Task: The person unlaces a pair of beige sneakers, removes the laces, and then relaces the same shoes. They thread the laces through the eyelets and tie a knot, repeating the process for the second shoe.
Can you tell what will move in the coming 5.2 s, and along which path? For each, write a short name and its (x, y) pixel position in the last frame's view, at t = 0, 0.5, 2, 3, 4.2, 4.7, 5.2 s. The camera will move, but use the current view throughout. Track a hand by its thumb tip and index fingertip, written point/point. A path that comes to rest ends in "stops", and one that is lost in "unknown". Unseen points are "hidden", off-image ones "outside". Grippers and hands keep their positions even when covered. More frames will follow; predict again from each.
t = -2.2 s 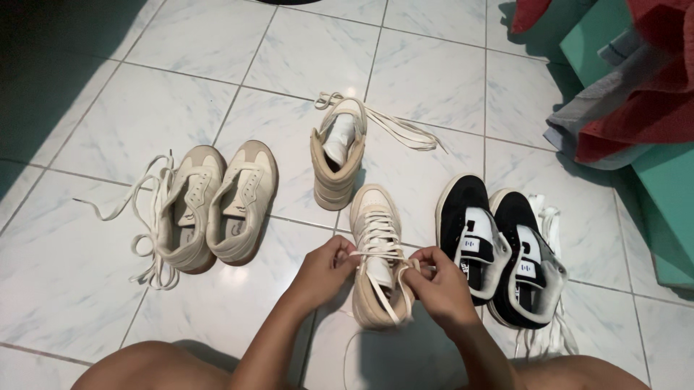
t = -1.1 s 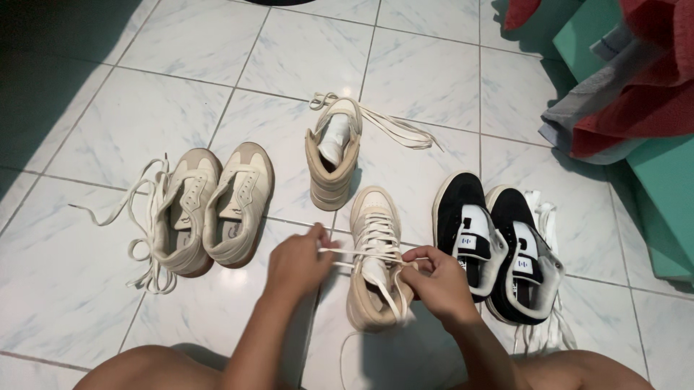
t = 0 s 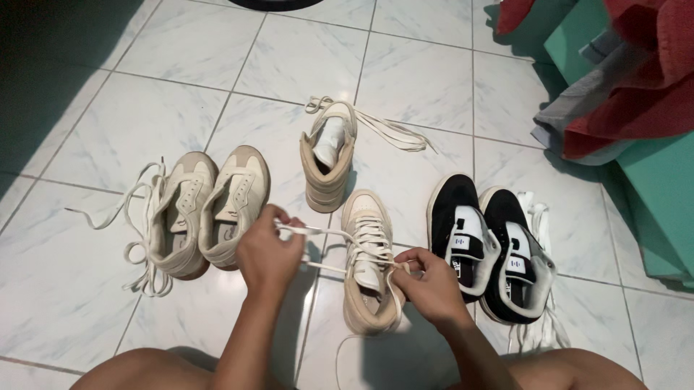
cream shoelace: (358, 245) (365, 243) (370, 247) (373, 250) (373, 249) (372, 249) (378, 250)
left hand: (296, 225)/(283, 224) (341, 286)/(343, 265) (363, 266)/(358, 255) (362, 263)/(355, 258) (369, 275)/(352, 257) (370, 279)/(355, 254) (371, 283)/(359, 255)
right hand: (396, 275)/(397, 265) (375, 275)/(379, 266) (408, 259)/(397, 263) (406, 278)/(398, 287) (405, 273)/(399, 277) (406, 264)/(408, 266) (415, 240)/(420, 237)

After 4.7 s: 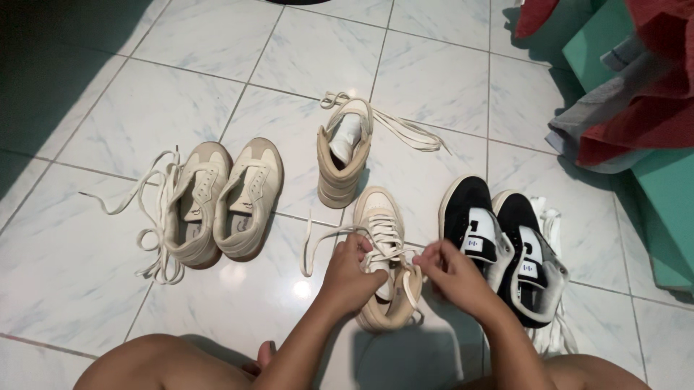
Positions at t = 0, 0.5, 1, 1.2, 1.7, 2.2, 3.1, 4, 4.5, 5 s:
cream shoelace: (384, 245) (391, 245) (396, 247) (395, 244) (392, 243) (393, 243) (403, 249) (398, 245) (391, 245) (390, 243)
left hand: (381, 274)/(366, 249) (382, 278)/(370, 250) (384, 275)/(372, 250) (386, 273)/(372, 249) (387, 272)/(373, 248) (384, 270)/(371, 247) (386, 274)/(372, 249) (387, 269)/(389, 248) (380, 261)/(377, 252) (382, 258)/(369, 252)
right hand: (417, 261)/(418, 264) (429, 237)/(433, 235) (450, 232)/(449, 236) (443, 240)/(439, 253) (451, 250)/(446, 277) (425, 266)/(432, 296) (509, 211)/(495, 229) (453, 299)/(446, 294) (408, 260)/(406, 248) (413, 256)/(405, 258)

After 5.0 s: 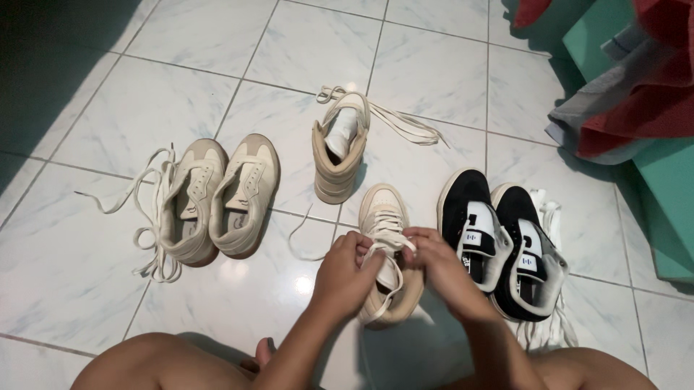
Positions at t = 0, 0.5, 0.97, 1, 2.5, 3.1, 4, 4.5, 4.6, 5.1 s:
cream shoelace: (387, 241) (388, 244) (384, 243) (384, 242) (378, 247) (378, 235) (375, 233) (371, 235) (371, 232) (379, 237)
left hand: (379, 255)/(366, 250) (368, 248)/(366, 252) (367, 253)/(363, 252) (367, 254)/(362, 253) (365, 244)/(359, 249) (342, 220)/(345, 224) (324, 207)/(342, 216) (300, 192)/(309, 213) (303, 201)/(298, 215) (343, 248)/(346, 239)
right hand: (410, 253)/(403, 255) (459, 375)/(426, 363) (426, 254)/(416, 252) (421, 252)/(411, 253) (403, 279)/(409, 291) (409, 266)/(410, 254) (410, 265)/(412, 275) stops

